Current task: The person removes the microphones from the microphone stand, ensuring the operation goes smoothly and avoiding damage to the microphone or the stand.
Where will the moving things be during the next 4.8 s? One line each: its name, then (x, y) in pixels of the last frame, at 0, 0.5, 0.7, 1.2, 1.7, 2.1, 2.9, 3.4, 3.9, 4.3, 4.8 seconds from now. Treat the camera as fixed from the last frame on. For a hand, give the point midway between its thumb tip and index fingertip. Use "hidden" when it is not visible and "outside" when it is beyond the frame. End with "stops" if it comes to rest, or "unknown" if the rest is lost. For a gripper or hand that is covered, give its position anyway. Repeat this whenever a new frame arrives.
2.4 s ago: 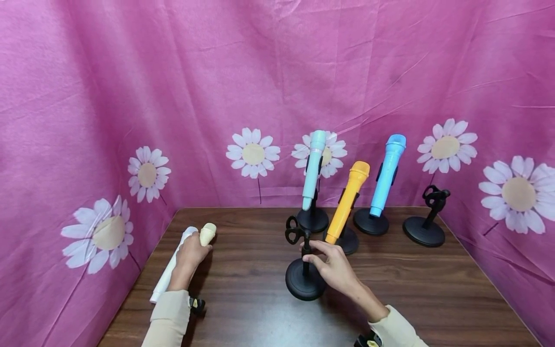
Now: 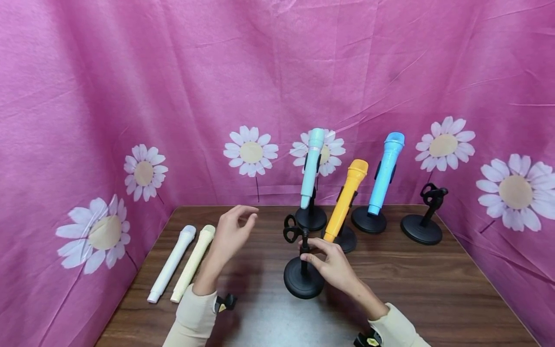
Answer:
left hand: (262, 214) (293, 222) (301, 226) stops

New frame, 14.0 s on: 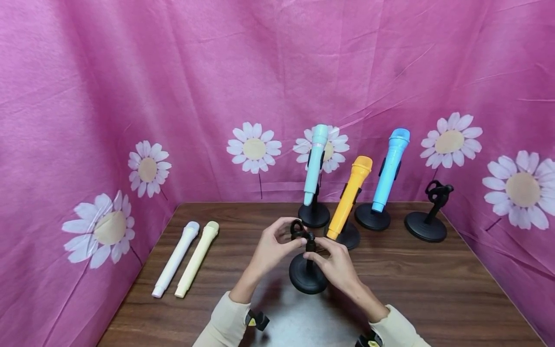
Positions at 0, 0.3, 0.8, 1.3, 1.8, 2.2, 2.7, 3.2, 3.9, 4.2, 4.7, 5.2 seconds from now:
black microphone stand: (310, 259) (315, 260) (329, 264) (351, 261) (380, 252) (400, 247) (420, 242) (435, 240) (444, 245) stops
left hand: (309, 233) (314, 234) (312, 227) (323, 219) (341, 214) (347, 208) (352, 205) (355, 202) (357, 202) (357, 202) (355, 202) (351, 202)
right hand: (310, 251) (317, 251) (331, 252) (359, 250) (390, 240) (412, 233) (437, 229) (454, 227) (463, 232) (467, 240) (402, 233) (352, 212)

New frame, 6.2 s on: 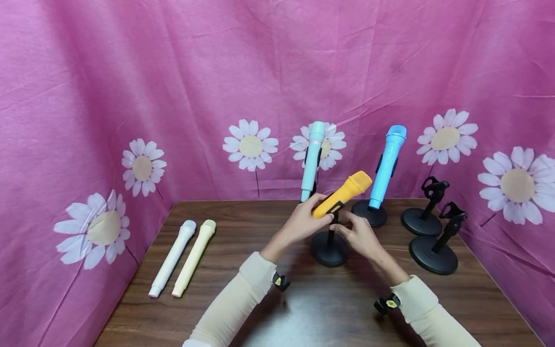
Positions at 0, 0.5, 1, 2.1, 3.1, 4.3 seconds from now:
orange microphone: (342, 196) (326, 208) (314, 215) (308, 218) (312, 217) (301, 215)
black microphone stand: (332, 232) (318, 242) (308, 249) (304, 251) stops
left hand: (338, 209) (323, 219) (311, 228) (304, 231) (316, 225) (308, 224)
right hand: (339, 226) (322, 235) (310, 241) (304, 237) (305, 244) (303, 244)

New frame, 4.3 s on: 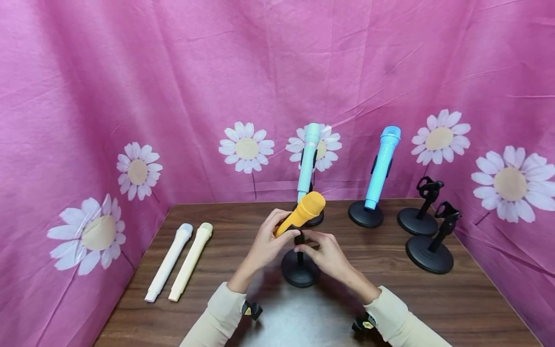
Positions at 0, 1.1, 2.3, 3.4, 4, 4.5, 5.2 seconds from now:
orange microphone: (297, 217) (283, 228) (285, 228) (283, 227) stops
left hand: (304, 225) (290, 232) (296, 214) (297, 211) stops

